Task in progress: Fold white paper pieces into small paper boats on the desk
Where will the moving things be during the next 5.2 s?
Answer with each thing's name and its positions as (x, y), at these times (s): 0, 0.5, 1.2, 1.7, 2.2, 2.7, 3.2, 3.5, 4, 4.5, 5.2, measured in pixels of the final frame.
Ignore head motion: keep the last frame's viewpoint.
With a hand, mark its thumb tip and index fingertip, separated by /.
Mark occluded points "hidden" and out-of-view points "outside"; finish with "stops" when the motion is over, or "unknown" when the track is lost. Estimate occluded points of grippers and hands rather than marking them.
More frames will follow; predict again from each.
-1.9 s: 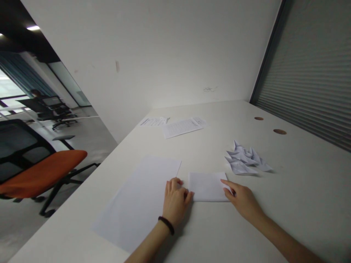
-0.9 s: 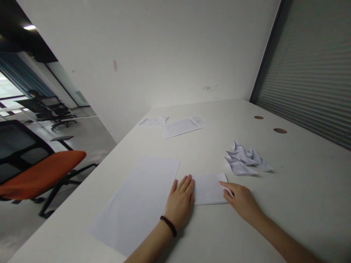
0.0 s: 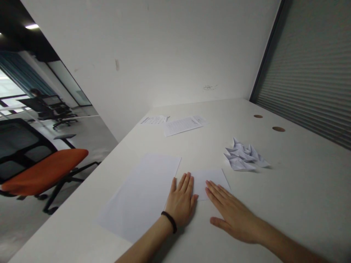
folded white paper: (206, 183) (207, 185) (198, 179) (205, 183) (204, 182) (203, 182) (203, 181) (203, 180) (202, 180) (203, 182) (199, 184)
left hand: (197, 195)/(195, 178) (191, 198)/(191, 181) (186, 180)/(186, 168) (200, 201)/(205, 187) (203, 203)/(203, 203) (203, 206)/(208, 200) (204, 206)/(202, 207) (204, 207)/(204, 207) (204, 207)/(208, 208) (196, 222)/(205, 202) (186, 194)/(189, 194)
right hand: (212, 221)/(205, 192) (225, 208)/(222, 188) (210, 185)/(201, 161) (225, 184)/(217, 187) (217, 182)/(217, 184) (215, 181)/(213, 179) (215, 180)/(213, 178) (214, 181)/(213, 179) (212, 184)/(205, 178) (218, 191)/(217, 173) (206, 188)/(202, 176)

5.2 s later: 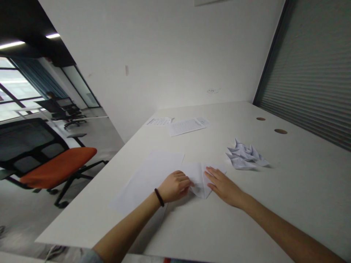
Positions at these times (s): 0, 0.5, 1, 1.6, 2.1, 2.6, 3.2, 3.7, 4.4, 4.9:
left hand: (189, 187)/(193, 188) (202, 179)/(205, 178) (205, 179)/(205, 176) (200, 192)/(205, 187) (205, 209)/(209, 187) (205, 217)/(208, 186) unknown
right hand: (209, 183)/(204, 172) (207, 193)/(202, 175) (208, 192)/(203, 175) (207, 192)/(202, 176) (207, 191)/(208, 170) (209, 174)/(210, 174) (209, 173)/(210, 174) (209, 173)/(209, 175) (204, 181)/(195, 173) (200, 184)/(194, 170)

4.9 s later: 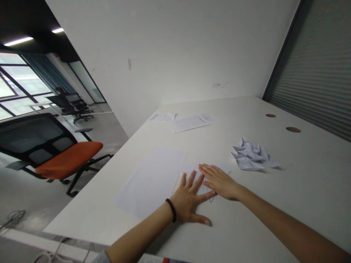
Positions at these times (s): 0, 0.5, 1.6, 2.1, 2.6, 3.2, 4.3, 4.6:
left hand: (209, 231)/(216, 192) (203, 201)/(204, 180) (212, 224)/(211, 187) (212, 229)/(217, 194) (212, 227)/(219, 195) (207, 204)/(210, 186) (195, 180)/(198, 184) (204, 200)/(203, 185)
right hand: (204, 183)/(197, 169) (203, 185)/(199, 170) (214, 174)/(215, 176) (214, 173)/(214, 174) (205, 180)/(198, 172) (205, 181)/(199, 171) (219, 203)/(214, 202) (208, 212)/(206, 204)

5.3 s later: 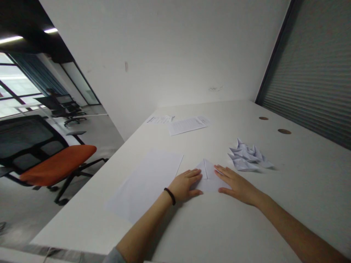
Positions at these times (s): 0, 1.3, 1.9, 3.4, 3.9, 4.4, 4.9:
folded white paper: (208, 178) (207, 178) (207, 177) (207, 178) (208, 176) (205, 161) (205, 181)
left hand: (203, 196)/(204, 176) (197, 191)/(200, 181) (190, 174)/(188, 174) (208, 195)/(204, 174) (202, 189)/(196, 174) (203, 183)/(201, 168) (196, 182)/(198, 168)
right hand: (219, 190)/(214, 171) (221, 180)/(217, 180) (219, 171)/(222, 173) (212, 191)/(209, 173) (222, 179)/(219, 169) (219, 167)/(211, 162) (205, 203)/(195, 184)

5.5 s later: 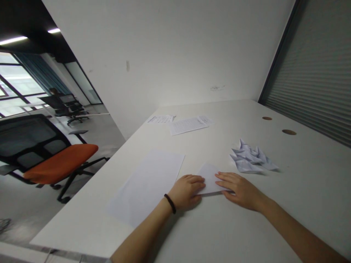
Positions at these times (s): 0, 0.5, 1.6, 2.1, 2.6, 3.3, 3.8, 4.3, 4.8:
folded white paper: (210, 180) (211, 176) (213, 176) (211, 173) (210, 175) (207, 173) (209, 175) (216, 174) (211, 182)
left hand: (202, 200)/(208, 188) (193, 178)/(190, 184) (205, 182)/(212, 177) (222, 204)/(217, 178) (209, 196)/(197, 175) (201, 168)/(186, 156) (211, 175)/(196, 156) unknown
right hand: (225, 192)/(215, 183) (228, 177)/(229, 178) (226, 179)/(219, 177) (214, 196)/(209, 177) (222, 192)/(224, 174) (219, 175)/(212, 173) (216, 176)/(211, 173) (215, 173)/(209, 169) (221, 172)/(221, 176)

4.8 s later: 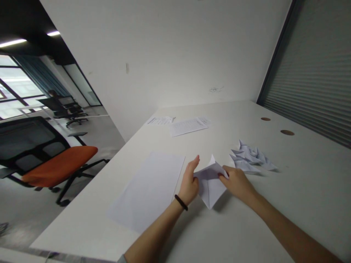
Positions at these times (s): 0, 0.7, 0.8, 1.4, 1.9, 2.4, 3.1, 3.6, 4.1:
folded white paper: (211, 183) (214, 176) (215, 176) (212, 190) (214, 194) (216, 198) (217, 196) (214, 199) (216, 193)
left hand: (195, 183)/(200, 158) (201, 185)/(208, 164) (201, 186)/(208, 164) (194, 190)/(209, 173) (196, 194)/(214, 180) (213, 201)/(218, 185) (222, 206)/(213, 184) (208, 187)/(209, 177) (221, 211)/(211, 176)
right hand: (221, 172)/(220, 177) (212, 187)/(205, 184) (210, 188)/(203, 182) (226, 192)/(225, 191) (227, 192)/(209, 183) (222, 199)/(218, 194) (226, 200)/(223, 206) (213, 196)/(207, 185) (217, 186)/(217, 169)

